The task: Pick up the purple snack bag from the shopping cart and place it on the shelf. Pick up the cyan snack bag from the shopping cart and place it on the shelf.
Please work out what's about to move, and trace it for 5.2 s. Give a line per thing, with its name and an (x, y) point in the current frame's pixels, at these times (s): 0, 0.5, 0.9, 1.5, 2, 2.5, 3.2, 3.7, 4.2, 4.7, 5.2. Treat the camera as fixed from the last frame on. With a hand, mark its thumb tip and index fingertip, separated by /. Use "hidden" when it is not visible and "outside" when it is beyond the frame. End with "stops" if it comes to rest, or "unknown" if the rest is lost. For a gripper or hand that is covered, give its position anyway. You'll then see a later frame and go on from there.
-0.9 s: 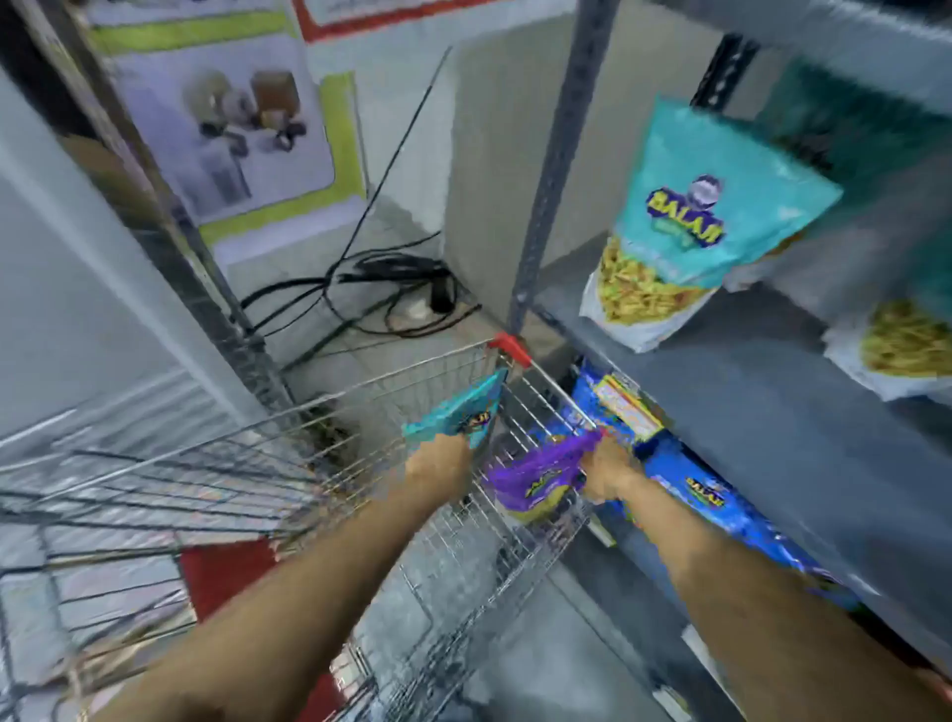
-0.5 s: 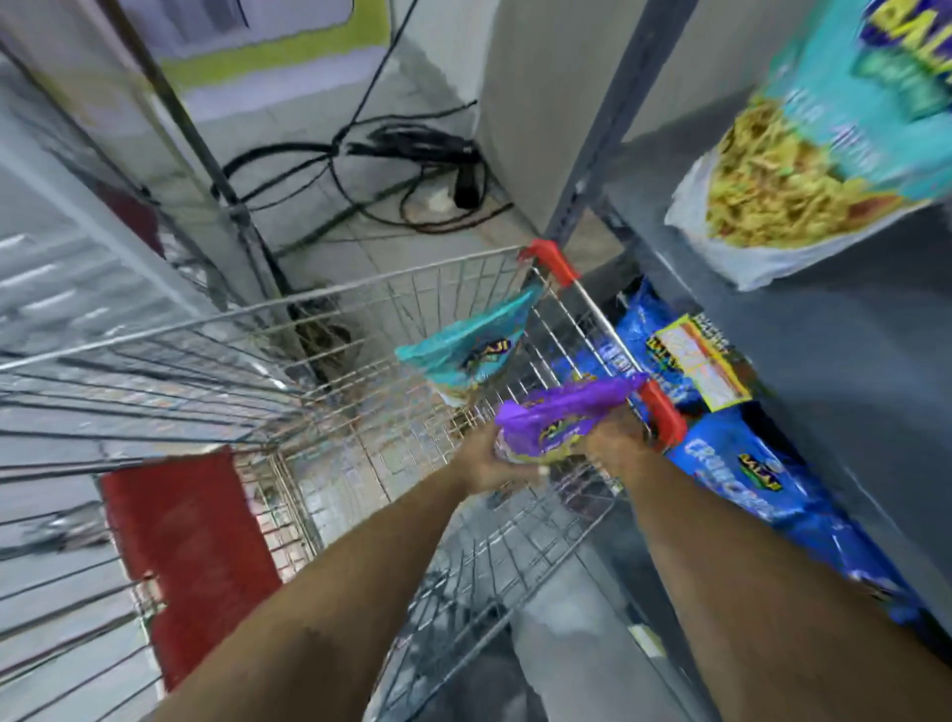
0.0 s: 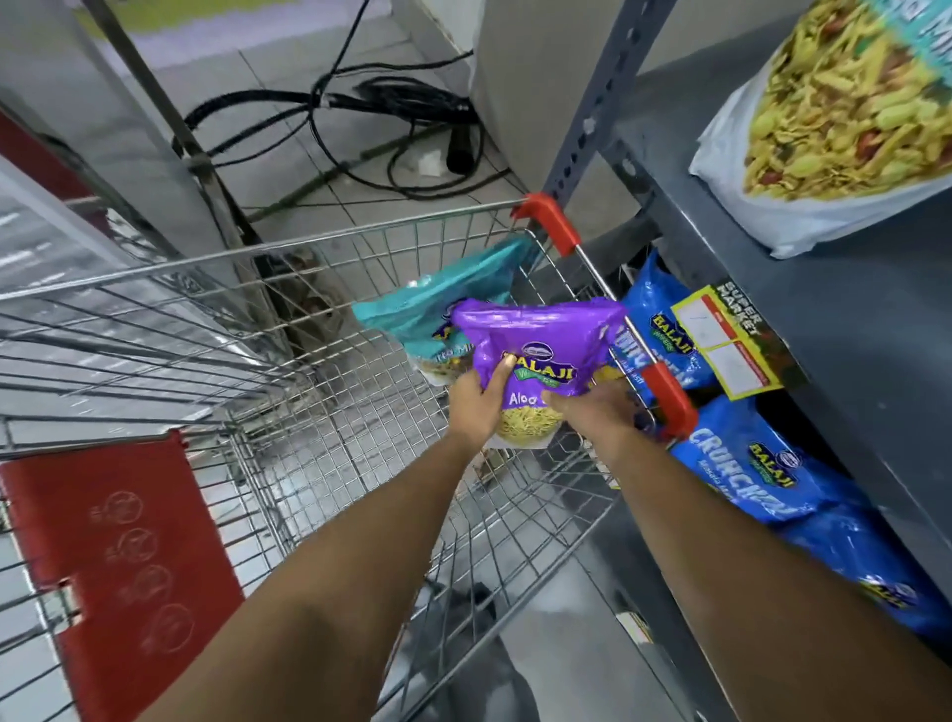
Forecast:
purple Balaji Aloo Sev snack bag: (533, 369) (520, 314) (801, 319) outside outside outside stops
cyan Balaji Khatta Mitha snack bag: (434, 316) (434, 316) (434, 316) (434, 316) (434, 316) (434, 316) (443, 306) (480, 319) outside outside outside
left hand: (509, 359)/(515, 378) (483, 261)/(498, 303) (893, 107)/(770, 289) outside outside (511, 338)/(526, 376) (426, 319)/(425, 323) (439, 228)/(432, 295) outside outside (883, 260)/(843, 248)
right hand: (544, 393)/(590, 391) (537, 329)/(557, 342) outside/(831, 312) outside outside (735, 452)/(737, 451) (449, 341)/(461, 318) (516, 247)/(507, 263) outside outside outside

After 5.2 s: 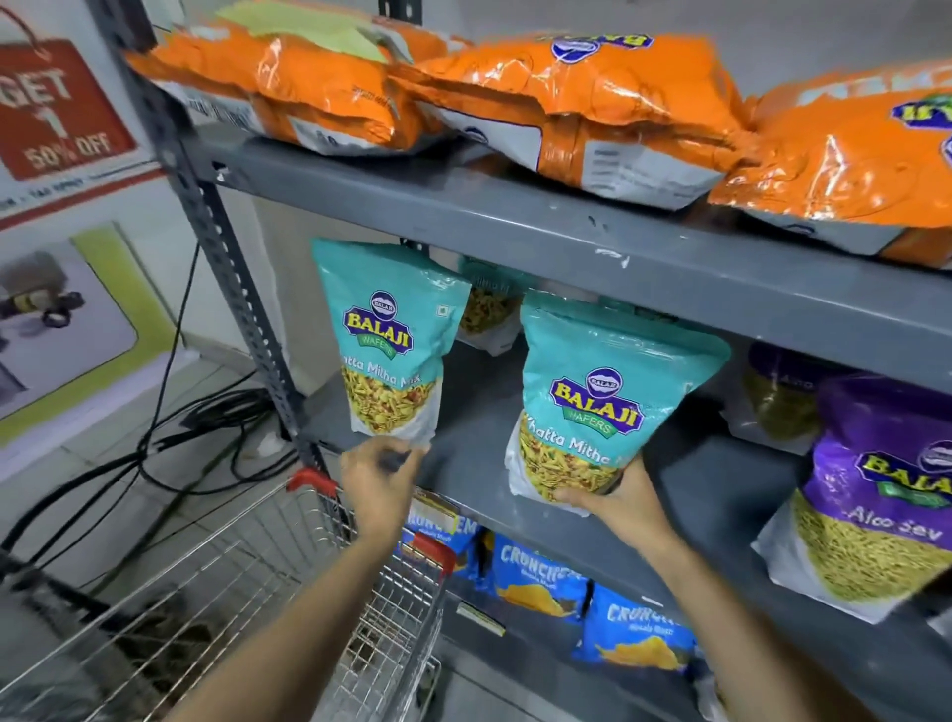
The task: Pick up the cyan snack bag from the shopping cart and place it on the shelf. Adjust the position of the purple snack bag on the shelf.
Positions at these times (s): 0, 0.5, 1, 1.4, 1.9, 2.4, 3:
purple Balaji Aloo Sev snack bag: (884, 503) (884, 503) (884, 503) (884, 503) (884, 503) (862, 500) (809, 488)
left hand: (426, 446)/(409, 449) (426, 437)/(354, 392) (427, 432)/(356, 389) (424, 441)/(345, 413) (690, 577)/(678, 539) (853, 596)/(801, 513) (798, 582)/(760, 510)
right hand: (554, 504)/(592, 438) (545, 485)/(597, 434) (546, 486)/(599, 438) (555, 496)/(608, 438) (845, 639)/(860, 649) outside outside

